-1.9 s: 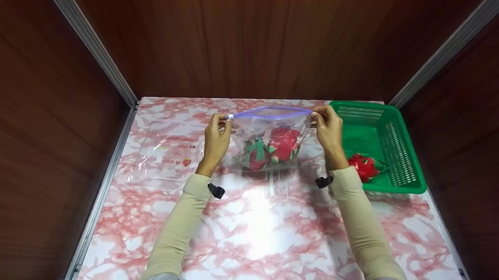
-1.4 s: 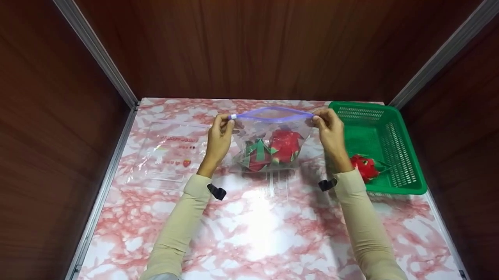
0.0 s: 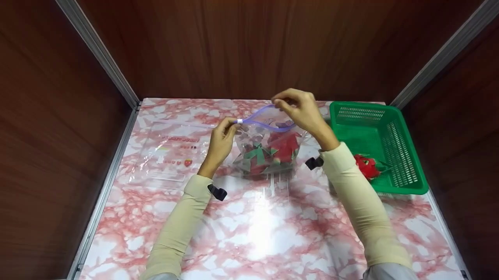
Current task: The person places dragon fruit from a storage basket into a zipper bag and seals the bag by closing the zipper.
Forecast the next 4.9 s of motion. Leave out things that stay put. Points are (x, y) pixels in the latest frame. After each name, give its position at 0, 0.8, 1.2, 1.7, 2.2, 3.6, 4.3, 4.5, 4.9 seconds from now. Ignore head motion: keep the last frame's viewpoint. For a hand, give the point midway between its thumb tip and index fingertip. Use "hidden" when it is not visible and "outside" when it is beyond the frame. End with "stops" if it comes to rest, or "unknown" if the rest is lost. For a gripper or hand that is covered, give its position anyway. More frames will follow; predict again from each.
right hand: (277, 99) (246, 112) (242, 117) (245, 118) (247, 118) (259, 121) (266, 123) stops

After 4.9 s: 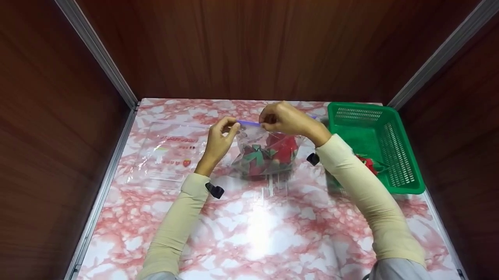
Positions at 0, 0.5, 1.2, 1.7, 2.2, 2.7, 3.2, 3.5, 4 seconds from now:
left hand: (245, 120) (247, 123) (244, 121) (240, 120) (238, 120) (235, 120) stops
right hand: (264, 124) (263, 125) (270, 125) (278, 123) (283, 122) (287, 122) (290, 123) (292, 123) (295, 123)

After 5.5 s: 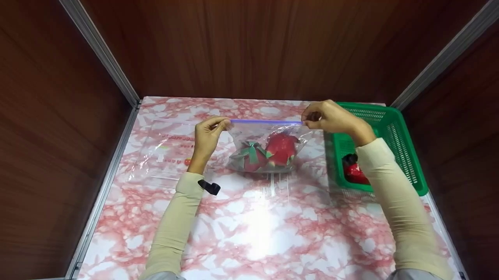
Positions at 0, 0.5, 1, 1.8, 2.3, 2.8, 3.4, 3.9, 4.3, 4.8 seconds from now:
left hand: (233, 118) (232, 118) (231, 118) (232, 119) (244, 137) (250, 142) (250, 144) (249, 144) (247, 149) (248, 155)
right hand: (308, 122) (313, 122) (316, 122) (314, 122) (314, 121) (314, 121) (307, 134) (292, 153) stops

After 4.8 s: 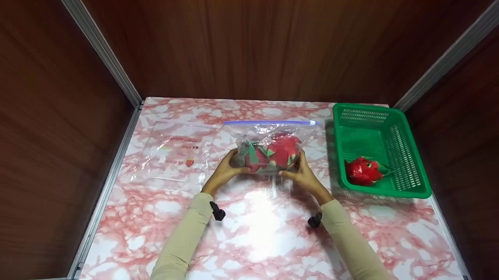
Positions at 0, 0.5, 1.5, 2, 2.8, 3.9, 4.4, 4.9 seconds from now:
purple-zip clear bag with two dragon fruits: (269, 147) (270, 144) (270, 139) (270, 132) (270, 121) stops
left hand: (250, 156) (252, 155) (253, 148) (252, 143) (251, 131) stops
right hand: (291, 155) (293, 152) (295, 143) (295, 136) (295, 121) (297, 124) stops

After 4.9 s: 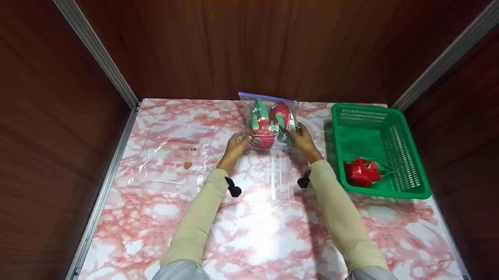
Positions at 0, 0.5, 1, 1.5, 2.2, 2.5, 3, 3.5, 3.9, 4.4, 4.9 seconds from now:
pink-zip clear bag with strawberry print: (172, 157) (172, 157) (172, 157) (172, 157) (172, 157) (172, 157) (172, 157) (174, 156) (180, 158) (191, 162) (196, 165)
left hand: (251, 133) (247, 134) (240, 136) (225, 136) (191, 140) (180, 142) (163, 151) (154, 157) (155, 162) (159, 159) (164, 159)
right hand: (298, 123) (300, 124) (302, 127) (287, 132) (257, 145) (246, 149) (235, 156) (228, 162) (227, 162) (229, 162) (233, 161)

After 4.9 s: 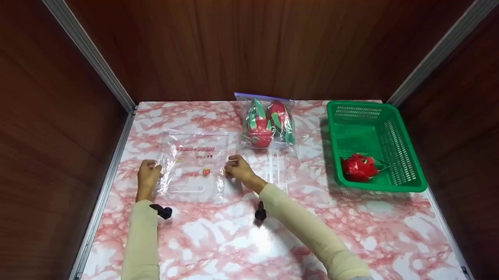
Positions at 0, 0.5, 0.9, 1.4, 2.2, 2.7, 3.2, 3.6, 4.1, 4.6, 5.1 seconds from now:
pink-zip clear bag with strawberry print: (194, 166) (199, 168) (199, 166) (199, 163) (205, 157) (211, 153) (216, 152) (224, 148) (233, 146) (237, 145) (238, 143)
left hand: (162, 161) (167, 158) (167, 158) (168, 155) (173, 147) (178, 143) (183, 138) (192, 133) (209, 130) (238, 124) (254, 120)
right hand: (231, 161) (230, 161) (231, 159) (233, 156) (239, 141) (242, 134) (247, 140) (250, 134) (258, 138) (261, 142) (262, 143)

